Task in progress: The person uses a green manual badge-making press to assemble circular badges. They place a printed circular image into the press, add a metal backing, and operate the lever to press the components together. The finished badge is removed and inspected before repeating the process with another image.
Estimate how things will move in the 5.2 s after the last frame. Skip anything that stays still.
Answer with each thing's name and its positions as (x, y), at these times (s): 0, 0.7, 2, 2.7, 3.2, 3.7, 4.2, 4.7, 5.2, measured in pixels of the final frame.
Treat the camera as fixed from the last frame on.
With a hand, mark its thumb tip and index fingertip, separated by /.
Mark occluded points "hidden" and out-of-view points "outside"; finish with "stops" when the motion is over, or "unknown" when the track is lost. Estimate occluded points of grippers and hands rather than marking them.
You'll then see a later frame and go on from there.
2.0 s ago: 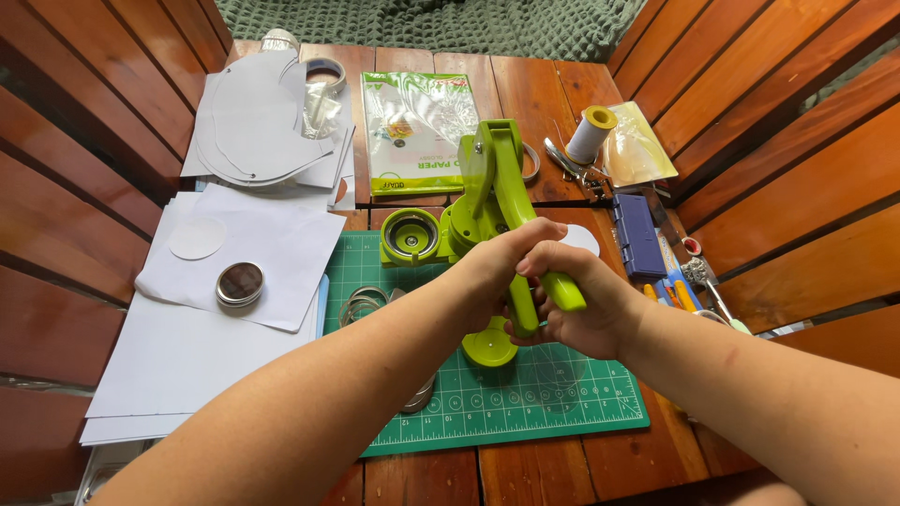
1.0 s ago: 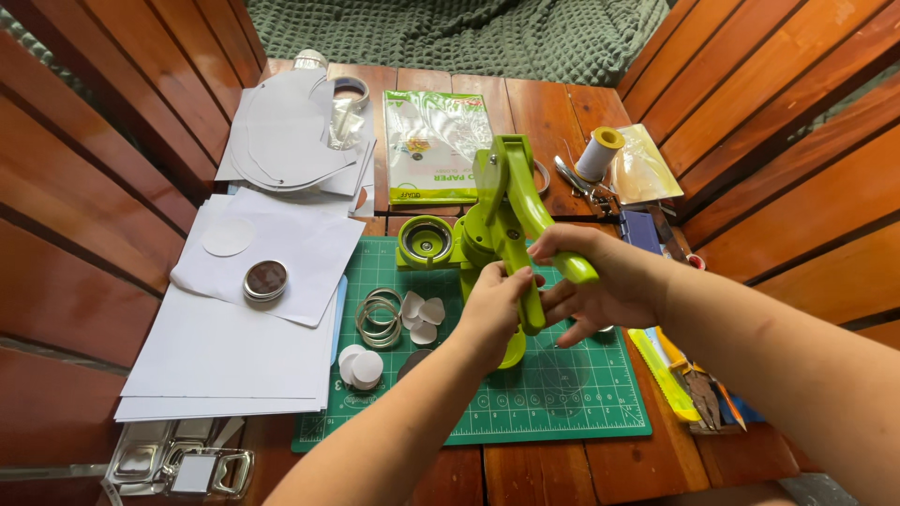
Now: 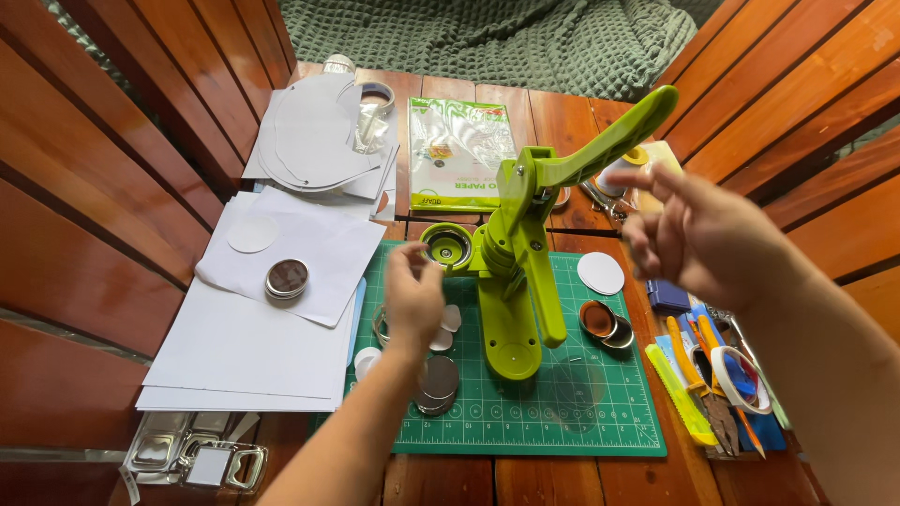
thin metal ring: hidden hidden (397, 312) (407, 284) (467, 249) stops
left hand: (438, 263)/(433, 250) (444, 228)/(461, 232) (391, 328)/(394, 305) (394, 280)/(394, 273) (454, 236)/(452, 238) (468, 242)/(460, 232) (472, 262)/(469, 239) (472, 263)/(469, 238) (435, 283)/(435, 257)
right hand: (658, 166)/(608, 187) (634, 327)/(602, 327) (556, 269)/(557, 249) (516, 347)/(510, 337) (543, 387)/(536, 379) (547, 388)/(540, 381) (544, 391)/(537, 382) (536, 392)/(530, 383) (452, 386)/(444, 371)

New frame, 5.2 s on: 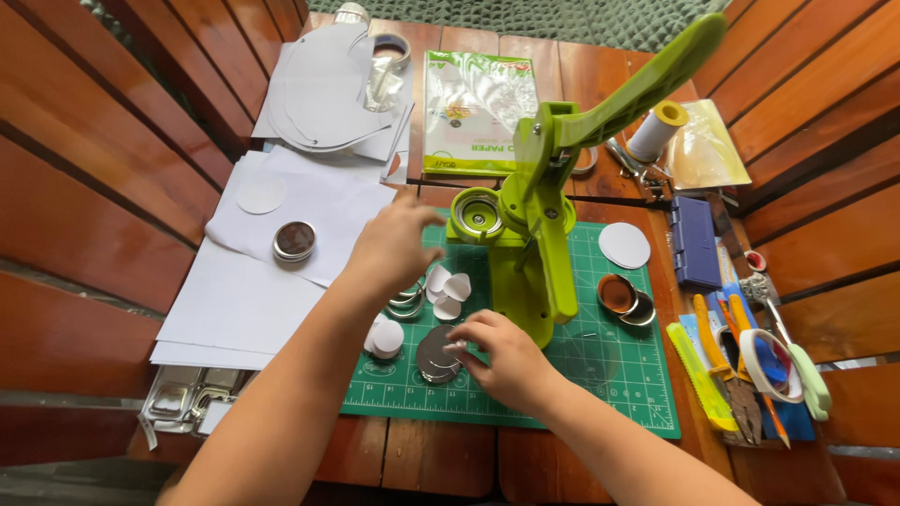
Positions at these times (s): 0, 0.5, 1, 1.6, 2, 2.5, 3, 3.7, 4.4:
small white adhesive disc: (387, 336) (380, 335) (425, 287) (441, 284) (439, 286) (438, 287) (447, 296) (503, 286) (527, 333)
left hand: (444, 249)/(444, 222) (375, 294)/(373, 280) (403, 286)/(408, 282) (436, 286)/(437, 282) (434, 288)/(436, 286) (433, 290)/(433, 290) (440, 301)/(443, 301) (436, 286)/(435, 288) (459, 373)/(457, 319)
right hand: (458, 355)/(450, 340) (390, 355)/(376, 330) (418, 304)/(419, 266) (432, 300)/(435, 260) (432, 302)/(433, 262) (437, 306)/(438, 268) (451, 320)/(448, 276) (519, 292)/(509, 269) (548, 334)/(535, 314)

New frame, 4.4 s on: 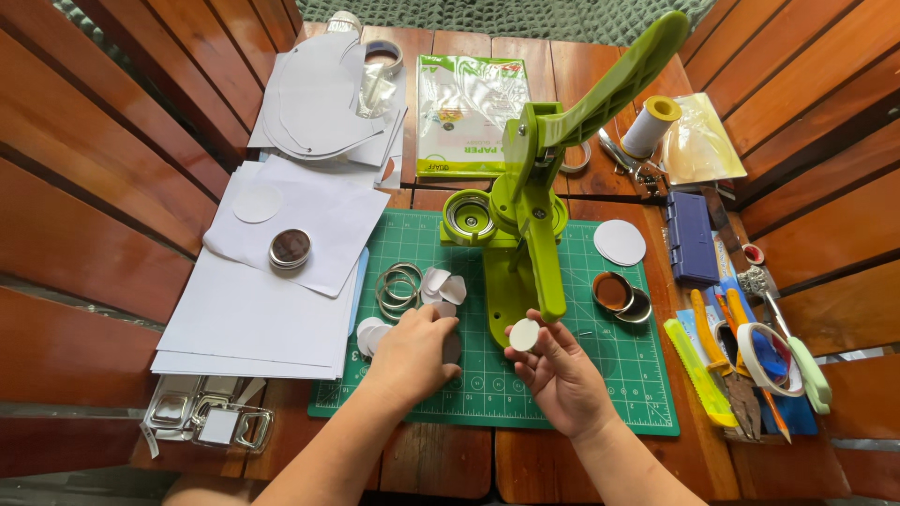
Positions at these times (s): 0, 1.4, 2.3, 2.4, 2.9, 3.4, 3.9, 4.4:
small white adhesive disc: (525, 335) (462, 320) (460, 317) (459, 318) (455, 321) (453, 316) stops
dark round magnet backing: (449, 347) (456, 319) (456, 318) (455, 319) (453, 321) (450, 316) stops
left hand: (457, 376)/(455, 322) (442, 316)/(461, 293) (455, 315)/(462, 293) (460, 318)/(463, 293) (465, 327)/(462, 299) (448, 310)/(458, 293) (440, 308)/(456, 287) (443, 314)/(456, 285)
right hand: (544, 335)/(532, 315) (456, 336)/(461, 291) (456, 334)/(464, 281) (459, 335)/(463, 283) (466, 313)/(467, 289) (455, 318)/(460, 290) (464, 315)/(462, 287) (466, 301)/(463, 296)

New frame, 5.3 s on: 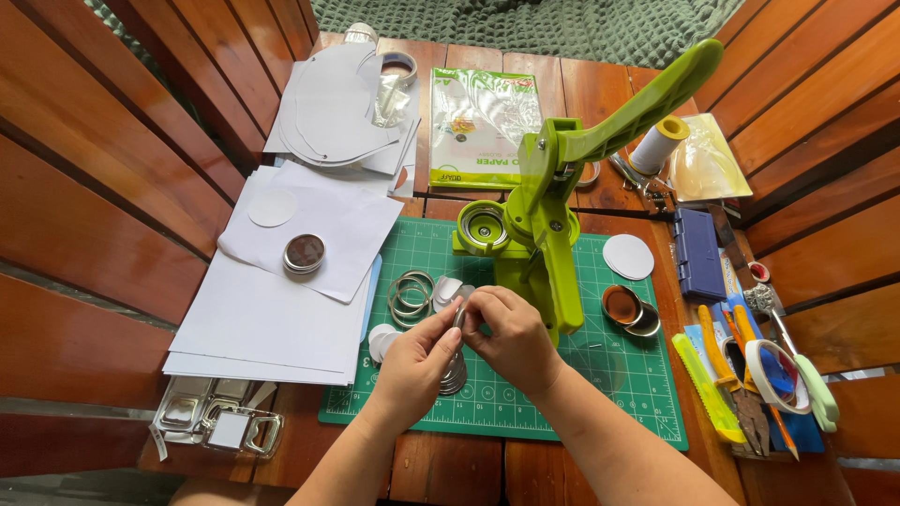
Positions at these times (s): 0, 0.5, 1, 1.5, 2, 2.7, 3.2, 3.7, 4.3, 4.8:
small white adhesive disc: (460, 319) (458, 320) (448, 319) (431, 308) (406, 302) (443, 236) (479, 216) (485, 225) stops
dark round magnet backing: (458, 319) (457, 320) (447, 319) (431, 311) (405, 305) (443, 238) (479, 219) (485, 226) stops
round white peel-off liner: hidden hidden (452, 313) (451, 312) (464, 300) stops
left hand: (458, 332)/(462, 299) (454, 326)/(462, 290) (443, 323)/(452, 288) (415, 307)/(420, 283) (382, 298)/(398, 285) (425, 226)/(431, 228) (470, 198)/(469, 204) (477, 204)/(477, 207) (463, 209)/(473, 212) (468, 209)/(475, 212)
right hand: (467, 311)/(472, 311) (471, 311)/(469, 313) (458, 316)/(457, 301) (463, 323)/(457, 322) (472, 322)/(467, 306) (534, 395)/(526, 378) (545, 395)/(538, 380) stops

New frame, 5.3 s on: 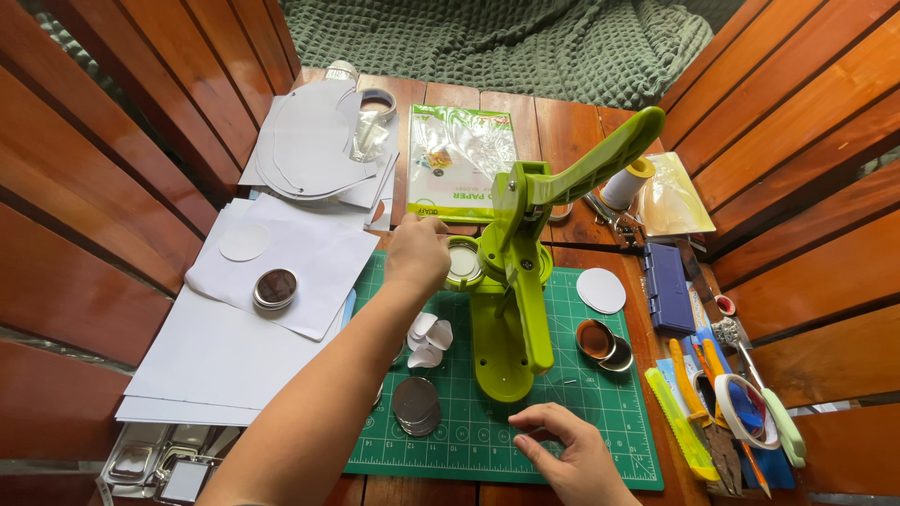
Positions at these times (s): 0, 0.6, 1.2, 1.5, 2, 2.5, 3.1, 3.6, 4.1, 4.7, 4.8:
left hand: (439, 237)/(443, 231) (460, 262)/(455, 240) (448, 287)/(443, 244) (482, 290)/(475, 247) (481, 281)/(481, 236) (498, 265)/(492, 223) (498, 289)/(510, 334) (523, 283)/(568, 309) (524, 282)/(565, 310) (564, 230)/(539, 294) (572, 236)/(536, 292)
right hand: (516, 439)/(509, 422) (514, 441)/(506, 424) (544, 412)/(537, 398) (547, 414)/(539, 400) (543, 419)/(536, 404) (546, 420)/(540, 405) (702, 115)/(637, 134) (563, 174)/(582, 211) (558, 239)/(551, 241) (567, 277)/(561, 236) (565, 284)/(560, 249)

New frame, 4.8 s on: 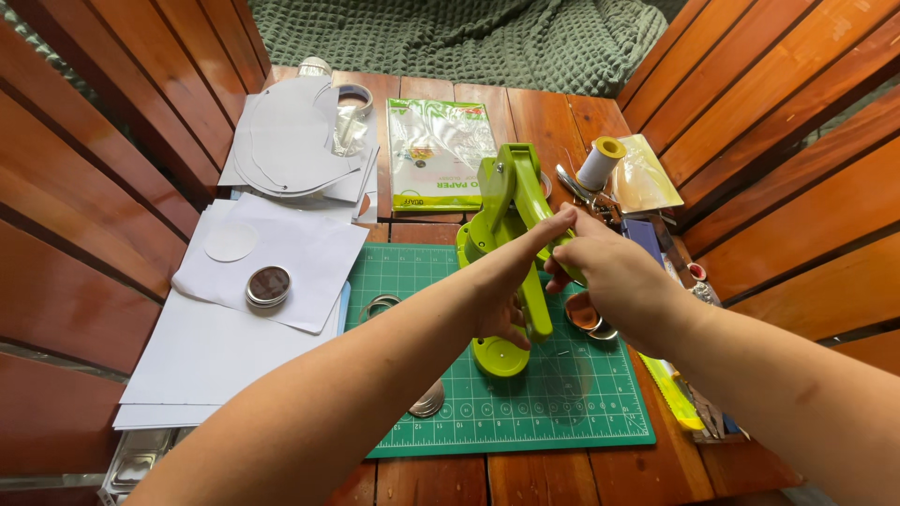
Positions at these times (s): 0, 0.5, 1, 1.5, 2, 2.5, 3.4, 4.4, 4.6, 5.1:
left hand: (565, 207)/(528, 269) (598, 213)/(559, 267) (580, 260)/(554, 284) (578, 275)/(559, 295) (564, 275)/(547, 287) (565, 272)/(559, 290) (569, 270)/(561, 291) (530, 243)/(532, 276) (535, 249)/(533, 277) (536, 250)/(539, 282)
right hand: (558, 255)/(549, 225) (551, 261)/(525, 275) (534, 285)/(516, 280) (529, 312)/(519, 314) (532, 323)/(527, 329) (530, 322)/(531, 322) (531, 319)/(532, 327) (548, 272)/(535, 280) (547, 265)/(547, 222) (610, 88)/(566, 130)

